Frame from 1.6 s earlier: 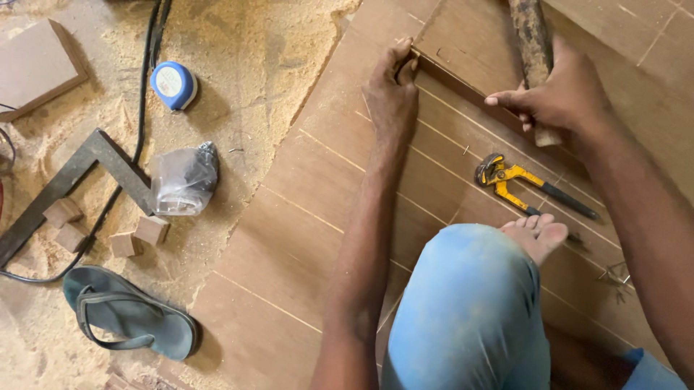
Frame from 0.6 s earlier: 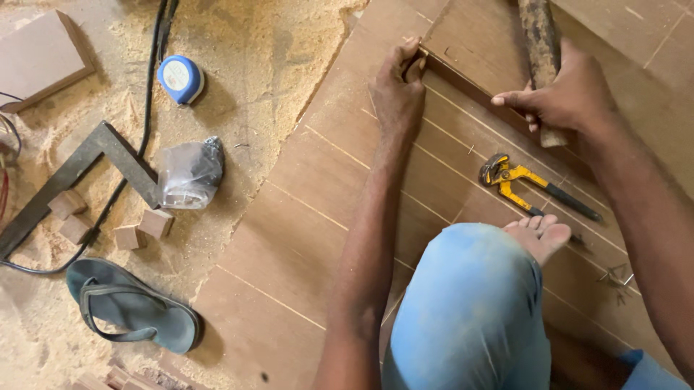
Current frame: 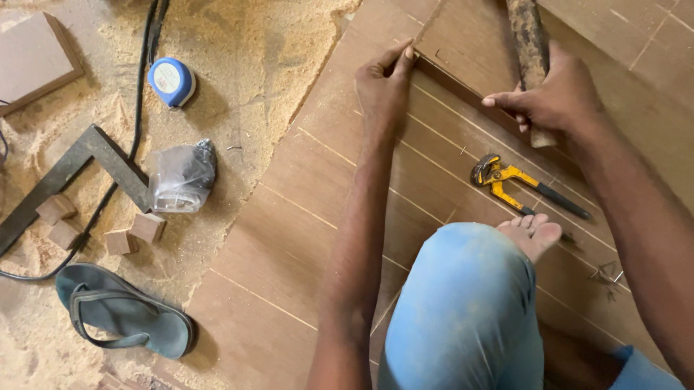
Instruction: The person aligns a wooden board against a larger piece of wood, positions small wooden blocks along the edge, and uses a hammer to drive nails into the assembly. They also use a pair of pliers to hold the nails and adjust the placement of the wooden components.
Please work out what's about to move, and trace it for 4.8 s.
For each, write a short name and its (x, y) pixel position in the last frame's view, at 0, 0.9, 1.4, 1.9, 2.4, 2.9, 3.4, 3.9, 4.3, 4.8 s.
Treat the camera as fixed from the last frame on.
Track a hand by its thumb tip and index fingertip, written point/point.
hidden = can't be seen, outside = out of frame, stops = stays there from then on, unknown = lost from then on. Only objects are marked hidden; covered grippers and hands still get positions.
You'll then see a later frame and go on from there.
wooden-handled hammer: (531, 52) (532, 54) (532, 55) (523, 43) (526, 45) (524, 48) (462, 120) (455, 123) (455, 116) (454, 112)
long plywood board: (605, 95) (606, 97) (605, 99) (608, 103) (612, 101) (602, 113) (595, 108) (584, 106) stops
left hand: (409, 53)/(409, 43) (418, 66)/(410, 42) (418, 64)/(411, 49) (412, 49)/(412, 44) (435, 16)/(437, 10) (438, 18)/(441, 16) (442, 17)/(446, 14) (437, 23)/(436, 35) (435, 23)/(432, 32) (436, 21)/(429, 34)
right hand: (488, 104)/(519, 60) (489, 103)/(521, 60) (489, 101)/(521, 57) (492, 95)/(519, 58) (491, 94)/(519, 59) (516, 82)/(533, 53) (510, 154)/(480, 123) (506, 147)/(469, 124) (502, 140)/(469, 115) (499, 138)/(471, 111)

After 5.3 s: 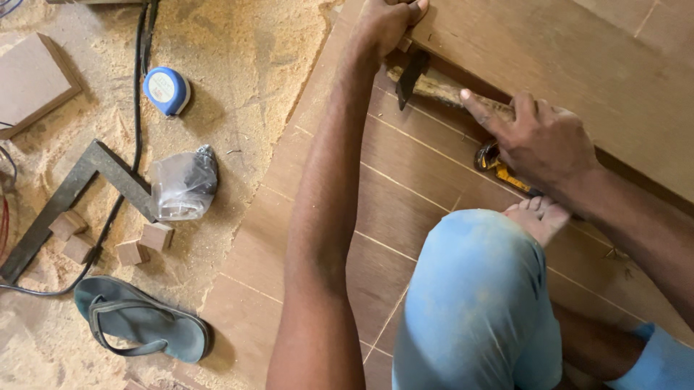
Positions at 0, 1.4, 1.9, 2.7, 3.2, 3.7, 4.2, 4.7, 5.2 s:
wooden-handled hammer: (447, 94) (525, 40) (455, 105) (479, 52) (500, 34) (453, 100) (459, 105) (562, 86) (562, 107)
long plywood board: (586, 76) (606, 81) (591, 78) (593, 80) (594, 78) (591, 79) (588, 79) (593, 79) (597, 79)
left hand: (421, 0)/(415, 13) (426, 2)/outside (422, 3)/outside (421, 3)/(425, 0) (421, 4)/(425, 6) (419, 4)/outside (421, 2)/(429, 3) outside (403, 11)/outside
right hand: (497, 124)/(468, 94) (523, 108)/(559, 46) (503, 139)/(472, 115) (493, 115)/(501, 47) (507, 107)/(526, 39) (500, 139)/(464, 116) (505, 156)/(481, 121) (570, 155)/(584, 103) (573, 172)/(585, 128)

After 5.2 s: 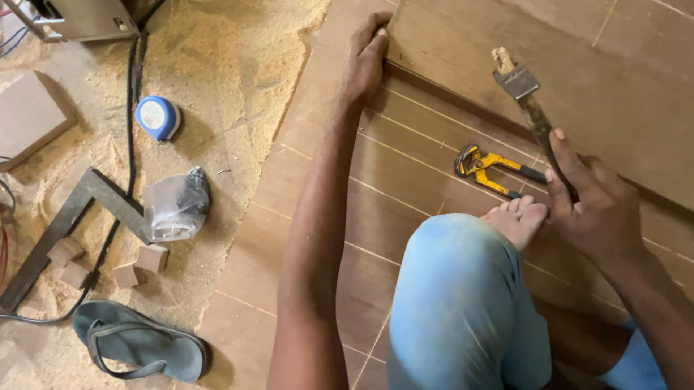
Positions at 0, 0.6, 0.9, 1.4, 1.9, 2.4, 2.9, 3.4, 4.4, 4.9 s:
wooden-handled hammer: (535, 115) (546, 118) (543, 119) (544, 115) (539, 124) (533, 121) (533, 114) (536, 34) (522, 20) (525, 19)
small square wooden block: hidden (374, 68) (376, 98) (363, 87) (372, 65) (375, 62) stops
long plywood board: (569, 89) (569, 89) (569, 89) (569, 89) (569, 89) (569, 89) (569, 89) (569, 89) (572, 74) (573, 73)
left hand: (382, 33)/(393, 19) (356, 49)/(365, 52) (367, 60)/(364, 69) (372, 99)/(352, 73) (379, 76)/(365, 61) (379, 70)/(371, 52) (375, 64)/(372, 45) (379, 63)/(373, 43) (374, 62)/(371, 44) (372, 64)/(373, 45)
right hand: (551, 175)/(557, 133) (558, 179)/(566, 134) (555, 179)/(565, 137) (552, 177)/(566, 136) (550, 183)/(561, 140) (544, 181)/(556, 140) (542, 173)/(553, 129) (514, 66)/(537, 33) (483, 74)/(526, 53) (482, 72)/(525, 46)

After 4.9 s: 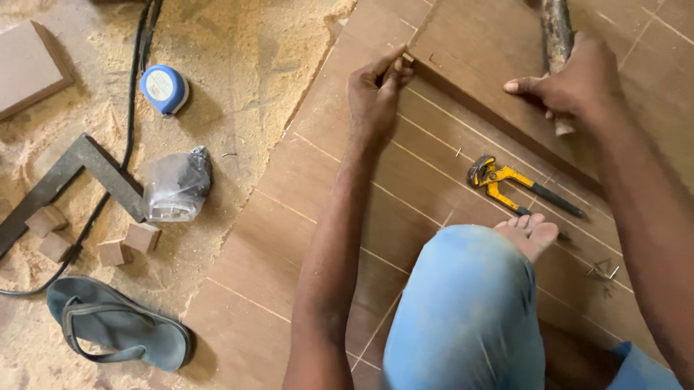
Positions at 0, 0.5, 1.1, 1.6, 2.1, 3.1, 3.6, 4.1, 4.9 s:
right hand: (509, 87)/(553, 67) (509, 88)/(553, 69) (512, 87)/(558, 71) (513, 88)/(556, 76) (501, 115)/(567, 54) (501, 111)/(569, 58) (503, 109)/(568, 57) (500, 111)/(564, 63) (499, 110)/(567, 53)

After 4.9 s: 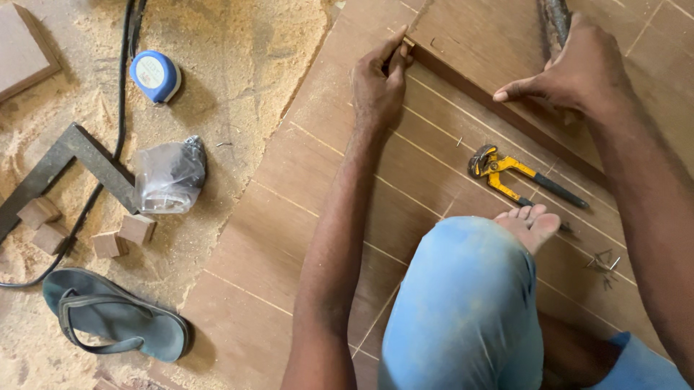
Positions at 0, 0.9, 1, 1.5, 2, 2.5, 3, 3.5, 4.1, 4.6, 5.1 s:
wooden-handled hammer: (556, 19) (558, 24) (558, 25) (555, 27) (554, 33) (552, 33) (551, 28) (549, 35) (549, 27) (550, 35) (552, 34)
small square wooden block: (407, 44) (407, 46) (406, 46) (406, 47) (403, 48) (400, 50) (400, 46) (397, 85) (367, 135) stops
long plywood board: (597, 88) (601, 91) (601, 90) (602, 94) (601, 97) (598, 100) (599, 95) (595, 101) (597, 97) stops
left hand: (403, 51)/(403, 30) (404, 52)/(405, 38) (405, 50)/(404, 34) (410, 49)/(404, 34) (413, 39)/(409, 34) (401, 62)/(414, 13) (408, 60)/(420, 4) (397, 73)/(384, 69) (399, 46)/(400, 33) (410, 37)/(419, 46) (410, 33)/(425, 38)
right hand: (501, 98)/(572, 38) (498, 100)/(569, 45) (497, 98)/(569, 45) (503, 101)/(569, 54) (500, 106)/(564, 44) (499, 104)/(564, 43) (495, 103)/(560, 47) (494, 108)/(562, 47) (495, 104)/(566, 35) (494, 105)/(563, 26) (495, 100)/(559, 39)

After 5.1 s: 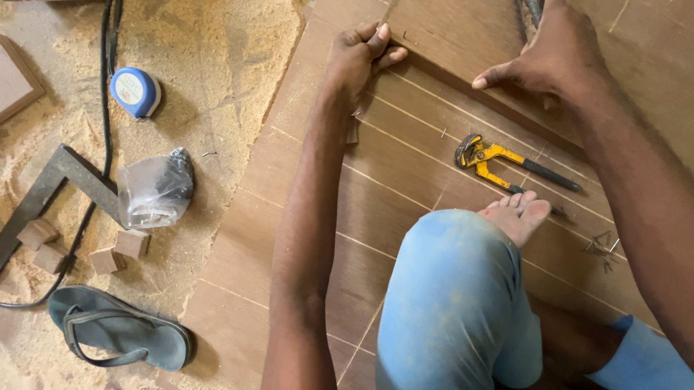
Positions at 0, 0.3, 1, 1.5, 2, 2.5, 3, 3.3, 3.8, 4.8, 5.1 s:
wooden-handled hammer: (532, 11) (534, 12) (534, 14) (530, 12) (530, 15) (535, 15) (528, 8) (528, 2) (521, 43) outside (490, 4)
long plywood board: (582, 73) (582, 73) (583, 76) (583, 74) (583, 76) (585, 75) (588, 79) (588, 84) (590, 92) (580, 81) (582, 79)
left hand: (384, 24)/(401, 27) (385, 24)/(400, 26) (386, 25)/(401, 32) (392, 22)/(399, 36) (393, 20)/(401, 34) (392, 20)/(402, 32) (394, 23)/(394, 28) (396, 18)/(395, 25) (397, 22)/(395, 29) (392, 46)/outside (402, 45)/(412, 2)
right hand: (478, 85)/(542, 15) (478, 88)/(541, 13) (478, 89)/(539, 7) (476, 86)/(544, 7) (477, 88)/(542, 11) (476, 87)/(540, 11) (480, 86)/(547, 15) (516, 43)/(538, 7) (515, 111)/(551, 35) (454, 70)/outside (451, 72)/outside

